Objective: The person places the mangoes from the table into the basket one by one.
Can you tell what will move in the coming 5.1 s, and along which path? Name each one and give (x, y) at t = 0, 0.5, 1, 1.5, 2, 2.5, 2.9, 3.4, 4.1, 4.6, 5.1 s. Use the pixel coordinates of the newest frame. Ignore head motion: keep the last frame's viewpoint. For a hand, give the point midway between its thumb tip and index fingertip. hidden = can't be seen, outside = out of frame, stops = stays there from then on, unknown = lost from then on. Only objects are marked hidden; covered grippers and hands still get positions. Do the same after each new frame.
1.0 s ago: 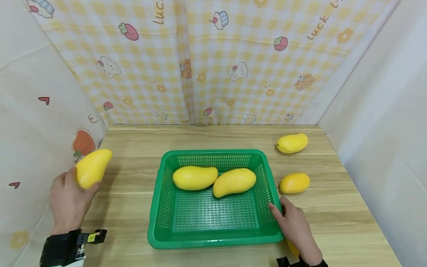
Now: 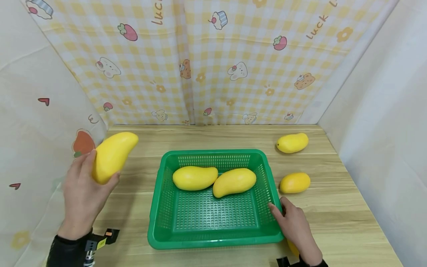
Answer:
large yellow mango: (112, 156) (148, 160) (172, 160) (192, 165) (202, 174) (200, 184) (198, 190) (194, 198) (192, 203) (194, 203) (195, 202)
left hand: (102, 165) (137, 168) (161, 166) (180, 170) (192, 176) (193, 187) (191, 192) (188, 199) (187, 205) (189, 207) (190, 207)

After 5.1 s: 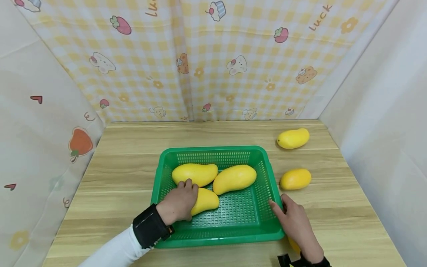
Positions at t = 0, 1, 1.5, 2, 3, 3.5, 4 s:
left hand: (190, 206) (192, 203) (193, 205) (185, 196) (153, 181) (159, 192) (159, 193)

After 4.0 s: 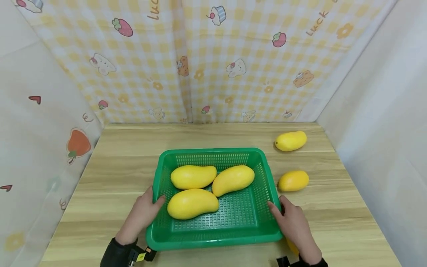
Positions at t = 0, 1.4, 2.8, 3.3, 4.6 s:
small orange-yellow mango: (294, 181) (294, 181) (292, 182) (292, 183) (296, 168)
right hand: (270, 206) (291, 172) (286, 183) (288, 185) (292, 169)

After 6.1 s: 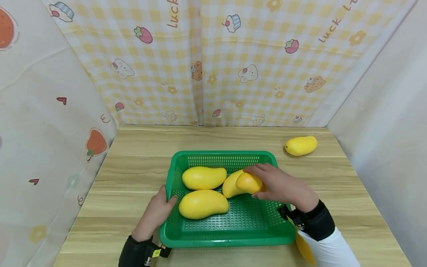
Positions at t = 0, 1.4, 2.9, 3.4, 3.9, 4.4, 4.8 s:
small orange-yellow mango: (252, 183) (246, 202) stops
right hand: (247, 184) (240, 205) (237, 209) (250, 194) (291, 183) (301, 198) (301, 208)

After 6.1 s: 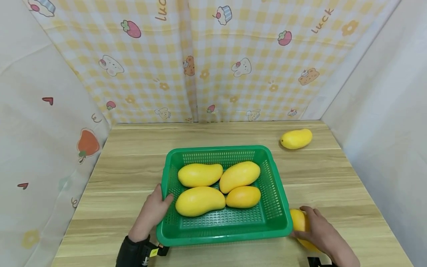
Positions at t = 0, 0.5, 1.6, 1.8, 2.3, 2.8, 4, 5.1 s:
medium orange-yellow mango: (305, 231) (307, 223) (293, 192) (285, 189) (265, 192) (252, 201) (249, 214) (252, 216)
right hand: (293, 223) (300, 219) (288, 190) (280, 189) (259, 193) (245, 203) (240, 219) (245, 219)

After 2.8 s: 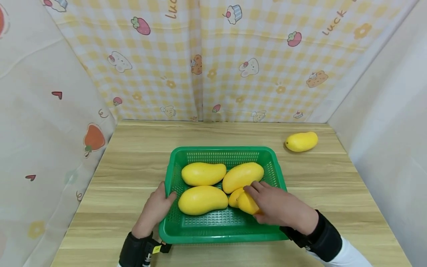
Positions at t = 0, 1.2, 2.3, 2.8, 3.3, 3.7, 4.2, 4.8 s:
medium orange-yellow mango: (256, 204) (252, 216) stops
right hand: (248, 204) (243, 220) (247, 220) (246, 216) (259, 188) (274, 170) (288, 154) (294, 146)

